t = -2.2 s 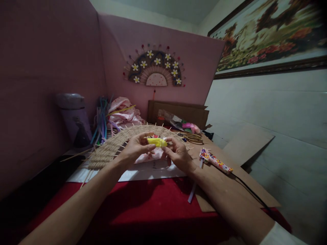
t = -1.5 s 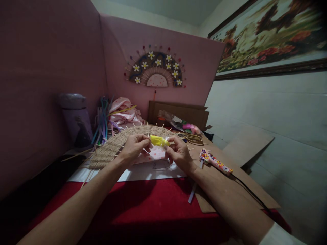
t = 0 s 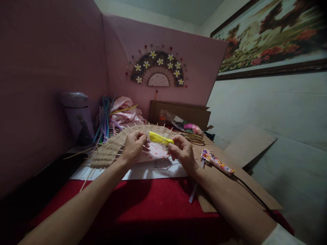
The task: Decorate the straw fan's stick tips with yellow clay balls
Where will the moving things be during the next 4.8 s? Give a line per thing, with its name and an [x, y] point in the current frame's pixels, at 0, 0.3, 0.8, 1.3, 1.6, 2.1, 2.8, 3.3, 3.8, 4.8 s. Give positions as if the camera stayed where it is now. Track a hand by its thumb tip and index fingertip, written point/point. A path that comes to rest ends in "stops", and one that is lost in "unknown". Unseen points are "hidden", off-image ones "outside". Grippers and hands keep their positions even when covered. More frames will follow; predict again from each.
yellow clay lump: [160, 139] [160, 138] [159, 139] [159, 140] [158, 140] [159, 141] [159, 141] [161, 142] [164, 143] [177, 134]
clear plastic clay wrapper: [159, 140] [159, 139] [158, 139] [158, 140] [157, 140] [157, 141] [157, 141] [158, 143] [157, 143] [150, 138]
left hand: [148, 136]/[147, 139] [148, 136]/[147, 138] [148, 135]/[146, 137] [149, 136]/[147, 138] [149, 135]/[147, 137] [147, 137]/[147, 138] [149, 136]/[148, 139] [152, 138]/[151, 140] [151, 139]/[149, 140] [141, 134]/[140, 134]
right hand: [169, 144]/[172, 144] [169, 142]/[172, 143] [169, 140]/[168, 143] [165, 145]/[164, 140] [166, 146]/[164, 142] [165, 148]/[164, 143] [163, 147]/[164, 144] [163, 147]/[164, 145] [165, 145]/[167, 146] [181, 131]/[179, 133]

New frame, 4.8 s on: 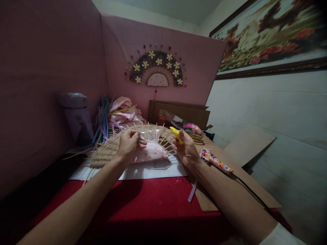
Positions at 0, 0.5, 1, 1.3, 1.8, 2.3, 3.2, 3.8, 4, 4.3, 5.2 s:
yellow clay lump: [176, 134] [175, 137] [176, 142] [179, 142] [175, 145] [174, 146] [171, 150] [172, 149] [173, 150] [172, 151] [173, 147]
clear plastic clay wrapper: [149, 137] [151, 138] [156, 140] [157, 140] [158, 140] [157, 140] [157, 145] stops
left hand: [140, 134]/[139, 134] [142, 134]/[141, 134] [147, 135]/[145, 136] [147, 135]/[146, 137] [152, 135]/[150, 139] [156, 137]/[150, 139] [158, 141]/[157, 145] [159, 144]/[158, 148] [159, 144]/[159, 149] [157, 141]/[156, 147] [155, 141]/[157, 147]
right hand: [180, 131]/[178, 133] [177, 140]/[178, 132] [170, 137]/[173, 136] [169, 136]/[170, 140] [165, 140]/[167, 146] [162, 142]/[164, 148] [160, 149]/[162, 154] [161, 147]/[163, 152] [161, 148]/[164, 153] [161, 149]/[164, 154] [162, 145]/[164, 152]

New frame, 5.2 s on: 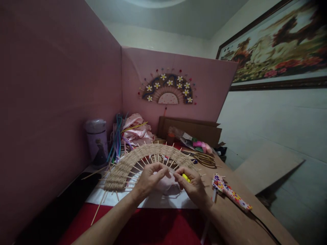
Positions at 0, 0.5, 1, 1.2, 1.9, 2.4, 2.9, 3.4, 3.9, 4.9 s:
yellow clay lump: [186, 178] [187, 176] [186, 182] [185, 182] [188, 176] [187, 177] [189, 174] [220, 164] [191, 171] [153, 162]
left hand: [167, 170]/[169, 176] [167, 166]/[170, 173] [175, 179]/[175, 183] [175, 178]/[174, 183] [166, 164]/[163, 172] [169, 167]/[166, 174] [169, 167]/[168, 170] [168, 164]/[165, 166] [169, 167]/[167, 168] [159, 158]/[156, 158]
right hand: [175, 174]/[176, 182] [176, 172]/[178, 178] [174, 179]/[177, 185] [174, 179]/[175, 185] [178, 172]/[177, 174] [175, 174]/[177, 181] [179, 169]/[182, 177] [233, 151]/[218, 151] [192, 157]/[185, 158] [167, 162]/[163, 160]

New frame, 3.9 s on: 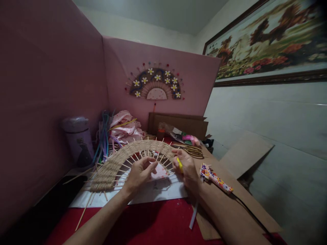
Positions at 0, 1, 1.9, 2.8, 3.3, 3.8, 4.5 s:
yellow clay lump: [179, 163] [142, 158] hidden [137, 167] [145, 161] [138, 171] [144, 166]
left hand: [158, 162]/[157, 164] [148, 154]/[146, 154] [142, 149]/[136, 168] [143, 149]/[142, 162] [145, 152]/[149, 151] [144, 149]/[141, 167] [149, 157]/[152, 158]
right hand: [180, 150]/[174, 152] [156, 157]/[152, 156] [157, 176]/[151, 173] [156, 176]/[151, 175] [166, 164]/[161, 164] [162, 168]/[158, 168] [154, 183]/[150, 184]

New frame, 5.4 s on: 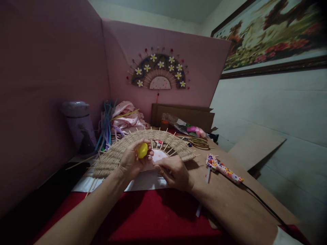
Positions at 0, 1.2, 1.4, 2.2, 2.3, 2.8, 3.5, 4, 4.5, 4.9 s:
yellow clay lump: [143, 150] [140, 152] [145, 147] hidden hidden hidden [148, 150] [152, 155] stops
left hand: [147, 140]/[150, 143] [147, 136]/[145, 148] [150, 139]/[152, 142] [158, 148]/[156, 155] [157, 146]/[154, 154] [163, 149]/[158, 158] [151, 143]/[153, 141] [159, 148]/[159, 148] [159, 150]/[158, 151] [165, 153]/[165, 155]
right hand: [157, 168]/[154, 170] [164, 155]/[165, 161] [163, 153]/[166, 155] [184, 140]/[178, 140] [184, 141]/[178, 140] [185, 145]/[173, 141] [171, 147]/[173, 151] [173, 144]/[170, 150] [174, 143]/[171, 150] [169, 147]/[165, 154]

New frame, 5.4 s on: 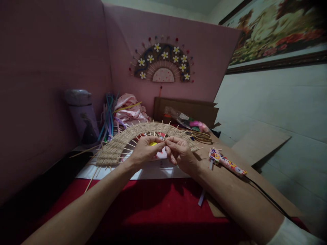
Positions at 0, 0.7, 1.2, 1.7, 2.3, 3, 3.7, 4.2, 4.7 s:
yellow clay lump: [153, 144] [152, 148] [153, 150] [153, 150] [153, 150] [152, 148] [152, 150] [152, 150] [153, 155]
left hand: [168, 144]/[167, 147] [163, 139]/[159, 143] [168, 142]/[159, 146] [167, 142]/[159, 146] [168, 141]/[159, 147] [168, 141]/[158, 146] [161, 137]/[160, 144] [162, 139]/[161, 145] [166, 149]/[165, 151]
right hand: [168, 141]/[166, 144] [170, 138]/[170, 144] [168, 140]/[169, 149] [166, 142]/[164, 144] [167, 142]/[166, 146] [167, 143]/[167, 147] [161, 164]/[162, 168] [168, 152]/[166, 148] [166, 150]/[163, 147]

